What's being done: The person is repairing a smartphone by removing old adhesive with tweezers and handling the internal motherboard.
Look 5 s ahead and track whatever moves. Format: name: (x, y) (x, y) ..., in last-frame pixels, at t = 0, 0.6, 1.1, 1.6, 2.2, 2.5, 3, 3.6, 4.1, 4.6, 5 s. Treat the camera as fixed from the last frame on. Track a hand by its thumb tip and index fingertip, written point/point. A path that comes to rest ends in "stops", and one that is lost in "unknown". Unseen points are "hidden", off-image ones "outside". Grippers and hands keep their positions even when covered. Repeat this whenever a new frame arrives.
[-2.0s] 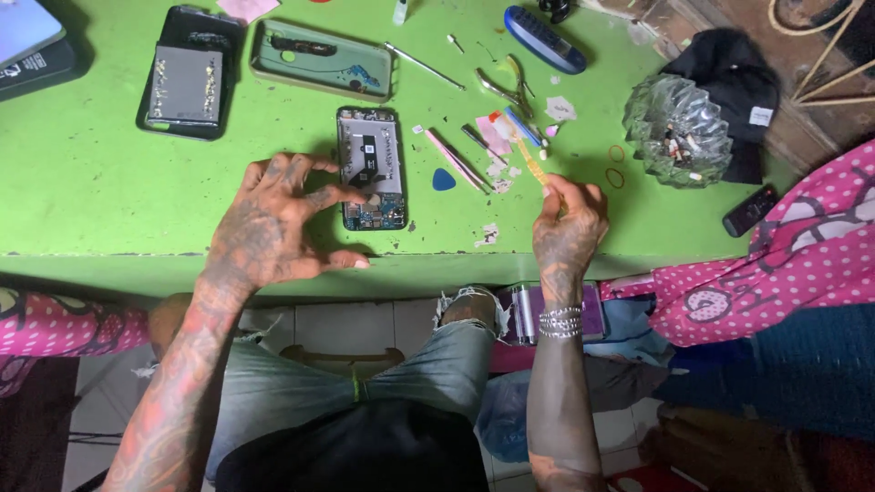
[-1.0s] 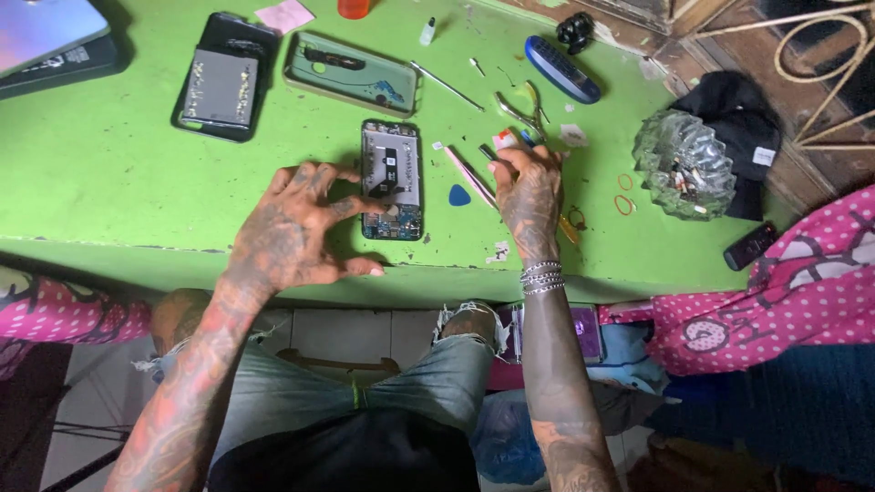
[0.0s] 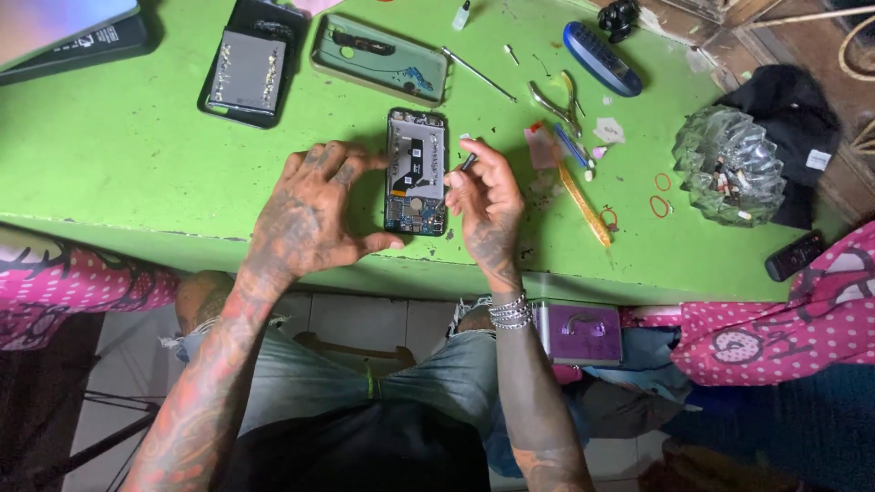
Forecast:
small black screwdriver: (465, 165) (469, 169) (464, 174) (458, 178) (454, 180) stops
left hand: (393, 250)/(386, 164) (448, 182)/(451, 175) (424, 191)/(427, 178) (425, 202)/(432, 180) (420, 203)/(432, 185) (423, 204)/(428, 192) stops
right hand: (457, 173)/(467, 139) (466, 173)/(474, 155) (460, 174)/(465, 164) (458, 178)/(462, 166) (455, 178)/(460, 154) (449, 173)/(462, 149) (444, 176)/(458, 157) (448, 176)/(464, 157) (455, 177)/(468, 150) (457, 176)/(465, 151) (454, 174)/(462, 154)

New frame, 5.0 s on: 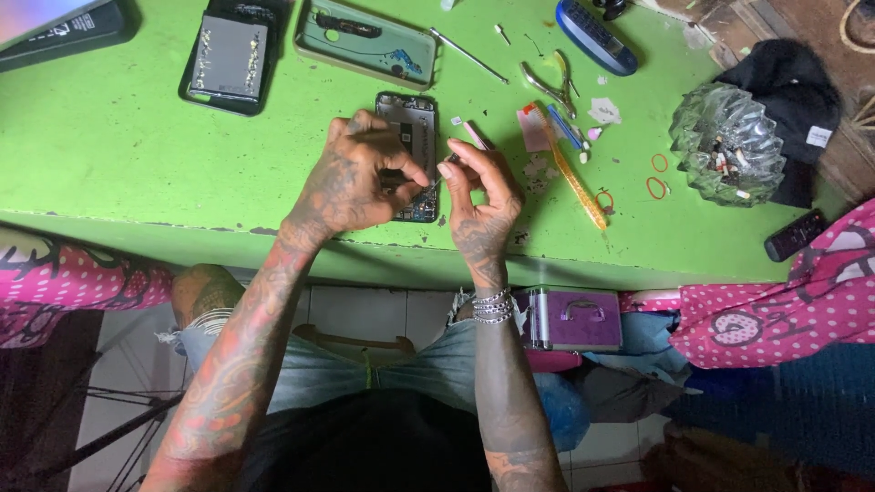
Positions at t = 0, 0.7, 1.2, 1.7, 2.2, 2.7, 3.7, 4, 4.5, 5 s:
small black screwdriver: (443, 168) (446, 168) (444, 169) (471, 107) (433, 35) (442, 27) (463, 167) stops
left hand: (414, 192)/(421, 183) (413, 192)/(419, 182) (415, 193)/(421, 180) (409, 196)/(414, 186) (407, 196)/(412, 187) (407, 193)/(414, 183) (394, 213)/(400, 192) (396, 218)/(398, 196) stops
right hand: (444, 161)/(452, 139) (450, 162)/(457, 140) (448, 163)/(452, 141) (481, 93)/(494, 82) (423, 27)/(439, 17) (435, 27)/(449, 12) (463, 161)/(473, 138) (460, 162)/(473, 139) (462, 163)/(473, 137) (454, 165)/(465, 140)

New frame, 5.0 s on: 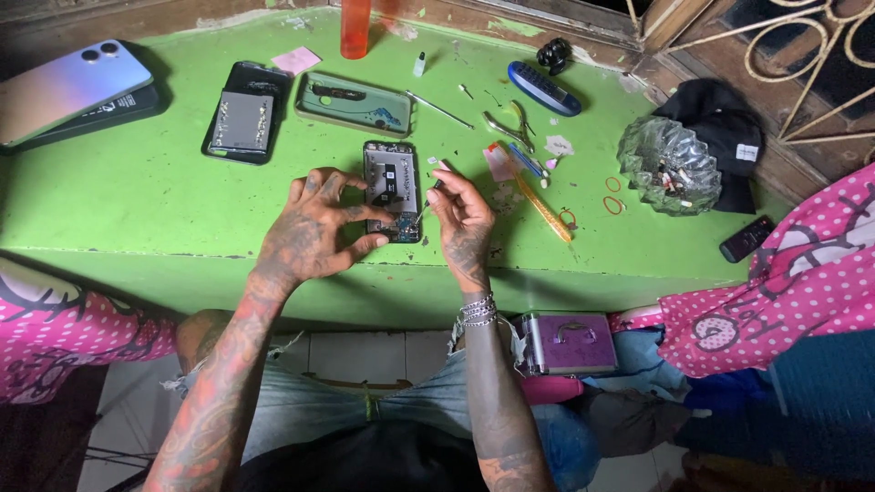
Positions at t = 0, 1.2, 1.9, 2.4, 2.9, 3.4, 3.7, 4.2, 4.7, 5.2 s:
small black screwdriver: (432, 194) (423, 198) (426, 200) (426, 199) (418, 204) (423, 200) (425, 196) (413, 100) (390, 82) (429, 147)
right hand: (428, 190)/(436, 168) (417, 199)/(431, 174) (421, 201)/(431, 179) (423, 201)/(433, 177) (412, 204)/(422, 187) (423, 202)/(424, 181) (424, 196)/(428, 175) (406, 108)/(418, 92) (385, 83)/(394, 67) (426, 146)/(439, 122)

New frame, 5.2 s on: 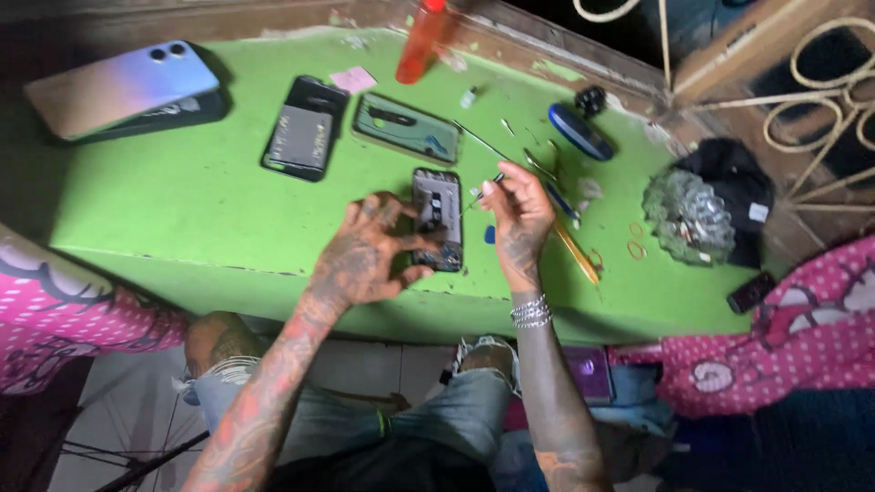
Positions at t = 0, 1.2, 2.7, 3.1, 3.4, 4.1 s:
small black screwdriver: (489, 187) (490, 251) (478, 256) (477, 256) (484, 251) (476, 254)
right hand: (487, 186)/(502, 165) (485, 250)/(499, 232) (473, 256)/(485, 244) (471, 254)/(484, 242) (480, 250)/(490, 233) (469, 255)/(482, 240)

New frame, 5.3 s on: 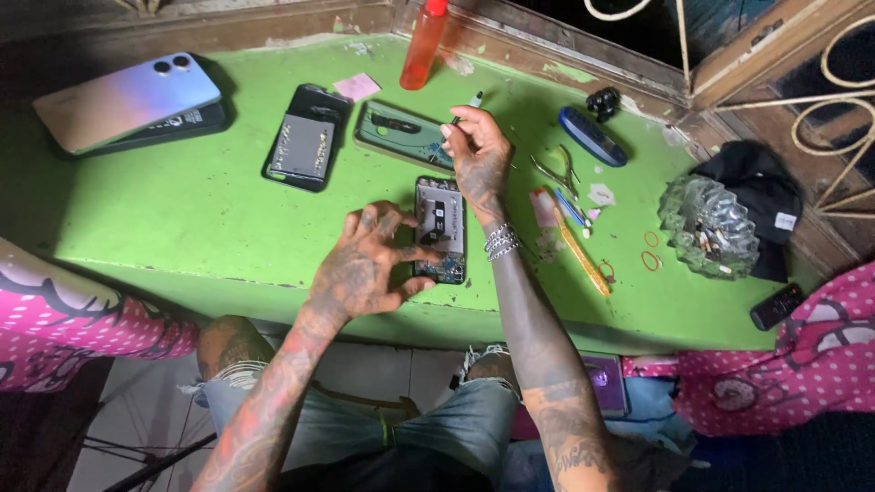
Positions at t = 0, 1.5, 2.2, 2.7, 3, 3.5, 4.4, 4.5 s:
small black screwdriver: (453, 127) (475, 245) (465, 254) stops
left hand: (429, 286)/(434, 261) (430, 289)/(440, 261) (429, 275)/(433, 262) (417, 266)/(428, 263) stops
right hand: (443, 125)/(452, 107) (472, 245)/(486, 227) (458, 254)/(472, 237) (455, 261)/(468, 246) (459, 258)/(475, 238) (458, 257)/(466, 246) (459, 257)/(469, 243) (452, 259)/(468, 243)

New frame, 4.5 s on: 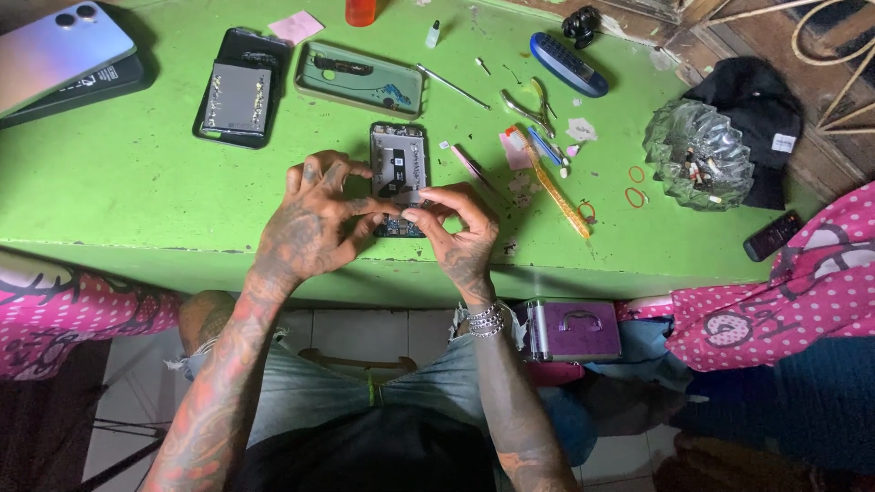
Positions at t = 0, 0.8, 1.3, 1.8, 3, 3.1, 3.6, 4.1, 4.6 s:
small black screwdriver: (416, 206) (418, 201) (447, 92) (431, 63) (390, 193) (392, 191) (388, 198) stops
left hand: (377, 222)/(385, 217) (384, 225)/(395, 215) (383, 221)/(392, 215) (363, 206)/(372, 193) (370, 208)/(367, 189) (371, 206)/(366, 187) (373, 214)/(367, 191) (372, 217)/(368, 192) (367, 208)/(367, 191)
right hand: (407, 210)/(422, 190) (424, 203)/(428, 186) (445, 86)/(452, 72) (423, 64)/(435, 49) (390, 199)/(396, 175) (394, 196)/(400, 172) (387, 201)/(395, 179) (384, 205)/(390, 183) (385, 206)/(382, 186)

